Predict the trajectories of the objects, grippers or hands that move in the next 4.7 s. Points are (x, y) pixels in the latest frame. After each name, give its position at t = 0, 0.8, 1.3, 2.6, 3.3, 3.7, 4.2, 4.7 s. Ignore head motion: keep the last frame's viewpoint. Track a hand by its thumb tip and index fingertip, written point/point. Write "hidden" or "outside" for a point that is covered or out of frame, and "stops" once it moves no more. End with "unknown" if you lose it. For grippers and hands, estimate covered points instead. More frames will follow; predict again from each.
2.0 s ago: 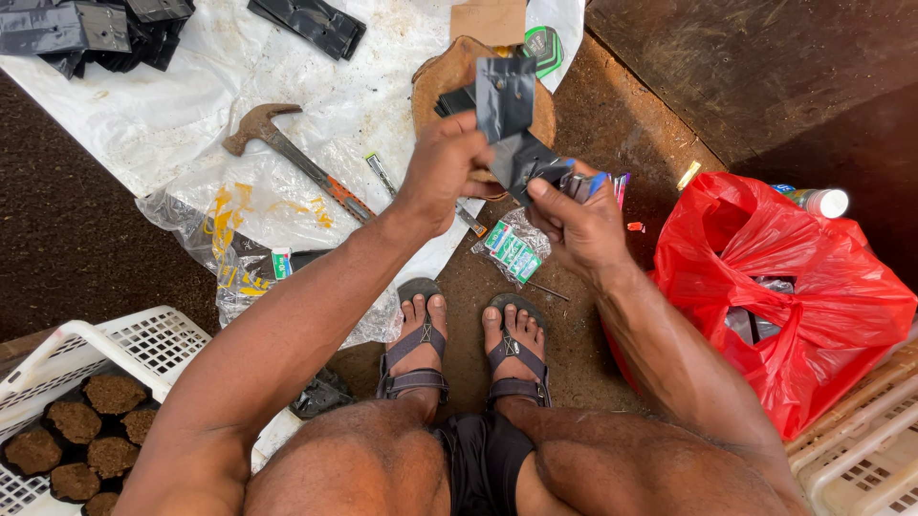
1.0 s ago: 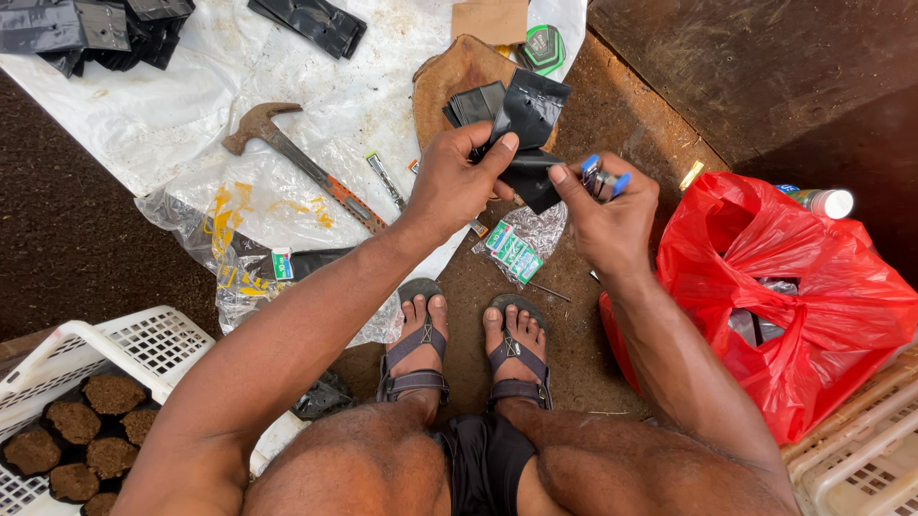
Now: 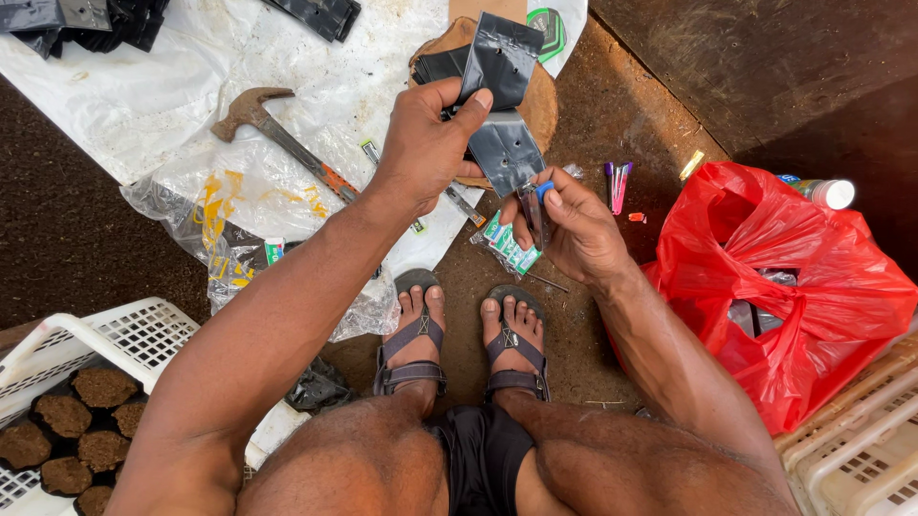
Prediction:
bunch of black plastic seedling bags: (495, 97) (510, 109) (508, 107) (511, 105) (522, 118) (523, 120) (523, 122) (497, 96)
blue-tipped metal stapler: (536, 212) (542, 205) (548, 202) (534, 210) (601, 183) (602, 174) (612, 178) (549, 202)
left hand: (488, 96)/(500, 101) (505, 108)/(517, 112) (501, 109)/(513, 110) (502, 107)/(515, 113) (502, 160)/(525, 129) (510, 126)/(524, 142) (514, 128)/(522, 140) (488, 100)/(501, 104)
right hand: (553, 191)/(527, 189) (551, 186)/(531, 182) (561, 187)/(537, 181) (542, 195)/(522, 192) (552, 182)/(544, 174) (540, 174)/(563, 171) (560, 167)/(566, 178) (563, 181)/(537, 183)

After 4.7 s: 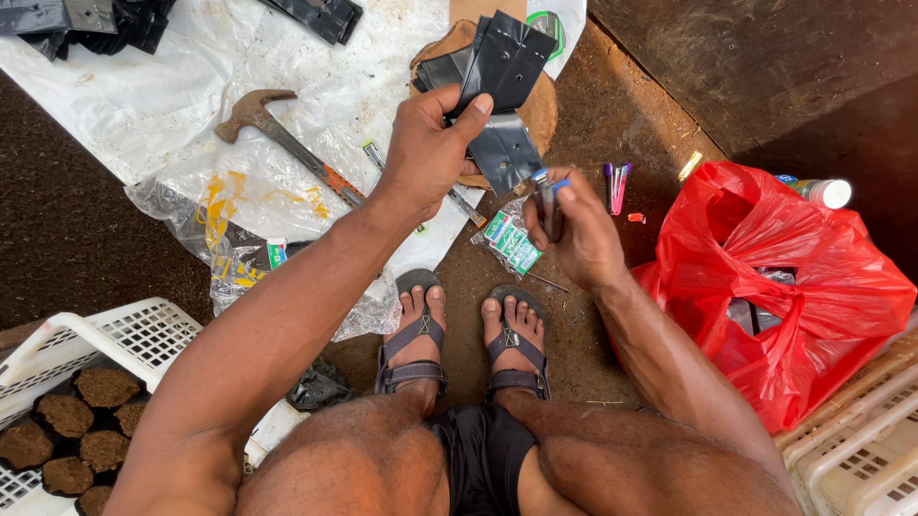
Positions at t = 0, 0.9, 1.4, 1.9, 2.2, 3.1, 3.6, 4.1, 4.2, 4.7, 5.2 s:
bunch of black plastic seedling bags: (498, 97) (515, 111) (518, 113) (515, 115) (516, 117) (512, 109) (517, 115) (528, 134) (523, 132) (518, 124) (494, 93)
blue-tipped metal stapler: (549, 202) (537, 203) (539, 205) (550, 201) (550, 200) (529, 212) (526, 207) (609, 160) (613, 168) (588, 176) (560, 194)
left hand: (489, 102)/(502, 106) (506, 114)/(514, 123) (507, 117)/(518, 127) (504, 117)/(513, 124) (506, 116)/(517, 129) (506, 114)/(514, 130) (508, 121)/(518, 133) (517, 173)/(524, 158) (515, 150)/(526, 156) (508, 139)/(514, 152) (487, 101)/(499, 109)
right hand: (563, 182)/(537, 184) (544, 188)/(528, 188) (538, 190)/(531, 194) (560, 181)/(540, 181) (557, 180)/(543, 185) (534, 196)/(518, 198) (525, 199)/(517, 195) (561, 166)/(557, 139) (556, 169)/(563, 143) (548, 169)/(552, 185) (586, 184)/(551, 171)

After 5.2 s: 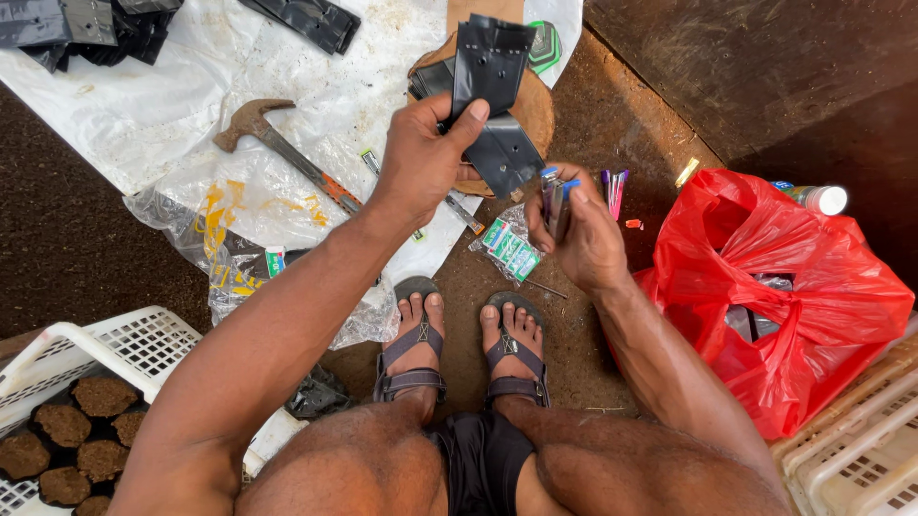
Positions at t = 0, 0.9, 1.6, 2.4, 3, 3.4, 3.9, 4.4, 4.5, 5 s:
bunch of black plastic seedling bags: (489, 100) (503, 120) (504, 125) (445, 103) (400, 108) (394, 108) (388, 105) (391, 100) (395, 100) (393, 82)
blue-tipped metal stapler: (556, 199) (531, 209) (533, 210) (492, 242) (538, 174) (431, 248) (434, 258) stops
orange-tipped metal stapler: (460, 212) (460, 212) (460, 212) (460, 212) (460, 212) (460, 212) (401, 154) (372, 164) (361, 160) (334, 138)
left hand: (483, 108)/(494, 115) (498, 123)/(507, 139) (500, 128)/(507, 144) (447, 94)/(455, 100) (375, 74)/(385, 87) (367, 81)/(377, 85) (362, 78)/(376, 89) (368, 78)/(384, 83) (371, 74)/(387, 82) (378, 67)/(397, 74)
right hand: (581, 190)/(547, 176) (539, 197)/(521, 192) (544, 195)/(523, 197) (478, 257)/(481, 237) (534, 194)/(548, 168) (438, 272)/(446, 240) (484, 242)/(502, 229) (491, 251)/(492, 248) (487, 248)/(481, 239) (434, 224)/(448, 211)

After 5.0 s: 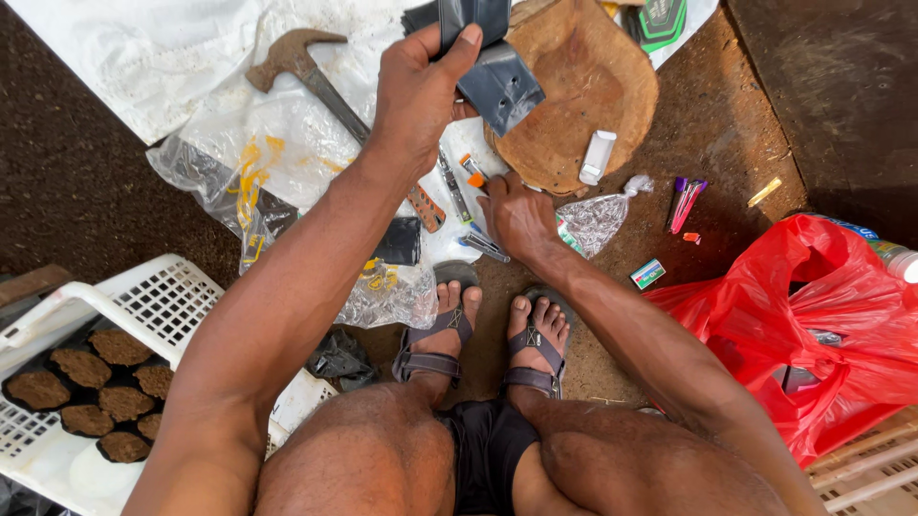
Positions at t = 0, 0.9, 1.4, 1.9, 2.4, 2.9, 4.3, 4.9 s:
bunch of black plastic seedling bags: (485, 50) (558, 61) (586, 79) (586, 92) (590, 106) (589, 112) (608, 122) (609, 125)
orange-tipped metal stapler: (475, 173) (604, 211) (622, 200) (617, 206) (615, 212) (615, 211) (627, 243) (624, 243)
left hand: (474, 31)/(491, 40) (552, 56)/(562, 66) (578, 74)/(588, 79) (583, 84)/(590, 93) (585, 104)/(592, 106) (586, 108)/(593, 115) (599, 117)/(606, 122) (600, 120)/(608, 122)
right hand: (480, 201)/(497, 190) (581, 219)/(594, 215) (595, 208)/(614, 206) (593, 208)/(609, 206) (589, 210)/(607, 203) (586, 212)/(608, 203) (633, 240)/(616, 198) (625, 238)/(606, 203)

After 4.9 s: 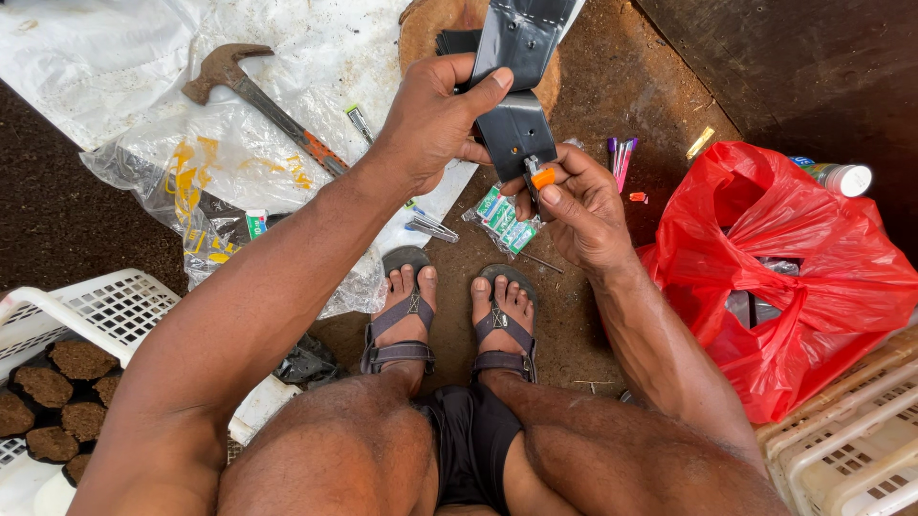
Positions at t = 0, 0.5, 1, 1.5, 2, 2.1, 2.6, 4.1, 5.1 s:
orange-tipped metal stapler: (536, 183) (536, 181) (540, 174) (555, 173) (556, 171) (555, 171) (550, 167) (556, 163) (536, 172)
right hand: (546, 186)/(529, 159) (547, 187)/(529, 160) (546, 181)/(535, 158) (569, 169)/(545, 152) (578, 156)/(544, 158) (579, 159)/(541, 148) (574, 156)/(537, 148) (568, 155)/(545, 147) (551, 166)/(523, 161)

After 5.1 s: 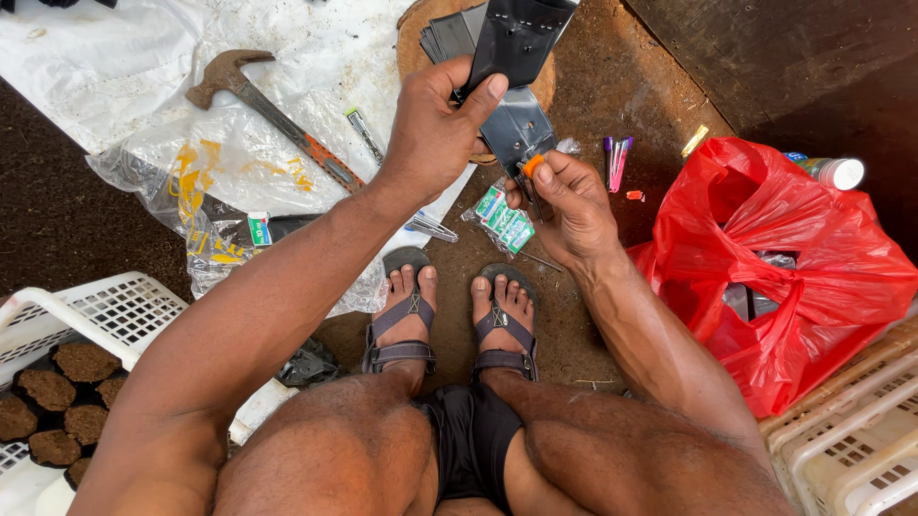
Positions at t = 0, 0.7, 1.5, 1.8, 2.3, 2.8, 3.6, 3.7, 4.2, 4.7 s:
bunch of black plastic seedling bags: (511, 79) (511, 86) (507, 97) (512, 95) (505, 86) (496, 68) (508, 79) (508, 82) stops
orange-tipped metal stapler: (531, 176) (521, 171) (599, 142) (591, 137) (577, 154) (530, 178) (533, 168) stops
left hand: (502, 82)/(510, 90) (506, 93)/(515, 102) (501, 103)/(515, 117) (505, 100)/(518, 120) (500, 90)/(510, 100) (482, 76)/(497, 85) (499, 86)/(509, 100) stops
right hand: (545, 169)/(518, 165) (527, 165)/(516, 167) (531, 161)/(554, 138) (547, 146)/(556, 152) (544, 160)/(543, 168) (545, 167)/(518, 164) (547, 161)/(524, 157) stops

